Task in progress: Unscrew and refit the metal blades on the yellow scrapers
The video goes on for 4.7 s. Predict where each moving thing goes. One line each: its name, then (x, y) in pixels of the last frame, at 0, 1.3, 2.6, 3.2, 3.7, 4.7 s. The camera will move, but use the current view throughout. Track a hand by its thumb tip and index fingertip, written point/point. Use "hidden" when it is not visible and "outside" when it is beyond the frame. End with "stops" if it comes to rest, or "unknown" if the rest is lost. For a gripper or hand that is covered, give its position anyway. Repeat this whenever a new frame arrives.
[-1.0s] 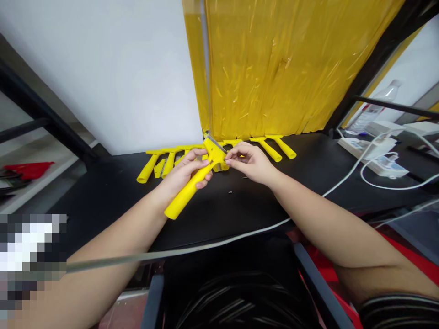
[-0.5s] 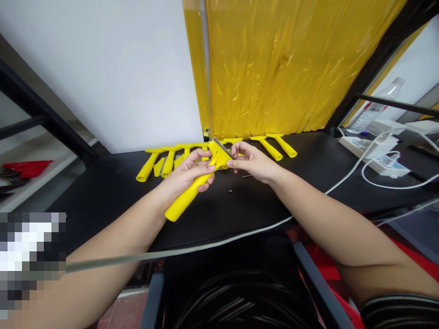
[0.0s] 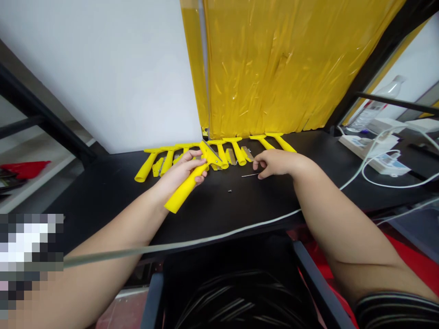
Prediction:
small purple-handled screwdriver: (256, 174) (229, 161) (231, 159) (232, 158) (230, 157) (228, 155)
left hand: (208, 162)/(200, 154) (205, 159)/(197, 150) (201, 158)/(194, 150) (199, 156)/(192, 149) (205, 159)/(197, 150) (204, 157)/(194, 149)
right hand: (261, 177)/(256, 171) (234, 165)/(235, 164) (233, 163)/(236, 161) (233, 162)/(236, 161) (232, 165)/(236, 157) (232, 160)/(233, 154)

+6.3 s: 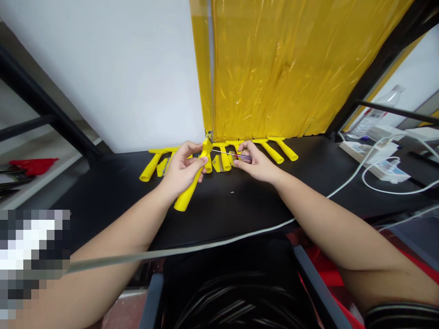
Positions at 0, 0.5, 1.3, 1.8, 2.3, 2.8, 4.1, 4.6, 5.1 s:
yellow scraper with metal blade: (195, 176) (194, 176) (196, 180) (193, 172) (197, 180) (205, 194) (199, 185) stops
small purple-handled screwdriver: (232, 154) (230, 154) (235, 171) (234, 181) (236, 178) (243, 166) (232, 159) stops
tiny metal screw: (232, 193) (232, 193) (232, 193) (232, 193) (235, 181) (231, 171) hidden hidden hidden
left hand: (211, 161)/(199, 153) (211, 160)/(199, 154) (216, 171)/(210, 160) (203, 154)/(199, 149) (212, 166)/(208, 161) (228, 180)/(221, 174) (214, 164)/(206, 158) stops
right hand: (233, 161)/(239, 156) (233, 160)/(239, 158) (236, 177)/(237, 182) (236, 196)/(233, 195) (238, 188)/(238, 187) (231, 173)/(231, 171) (234, 165)/(228, 162) stops

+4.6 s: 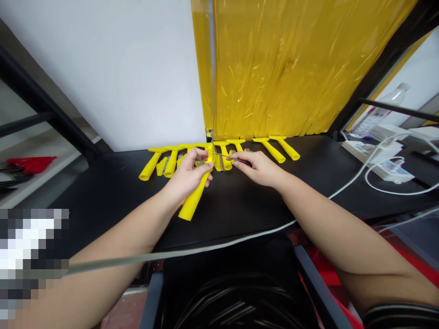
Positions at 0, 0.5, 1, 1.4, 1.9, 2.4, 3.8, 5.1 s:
yellow scraper with metal blade: (200, 185) (200, 185) (199, 182) (199, 180) (198, 179) (198, 178) (199, 173) (195, 182)
left hand: (216, 164)/(207, 158) (216, 165)/(208, 159) (213, 165)/(209, 159) (212, 165)/(208, 158) (212, 166)/(207, 157) (210, 164)/(206, 157) (210, 162)/(206, 150) (206, 153)/(202, 158)
right hand: (235, 165)/(227, 162) (236, 165)/(229, 164) (235, 161)/(243, 159) (236, 163)/(240, 158) (237, 160)/(241, 157) (238, 160)/(242, 155) (233, 153)/(241, 168) (233, 170)/(237, 169)

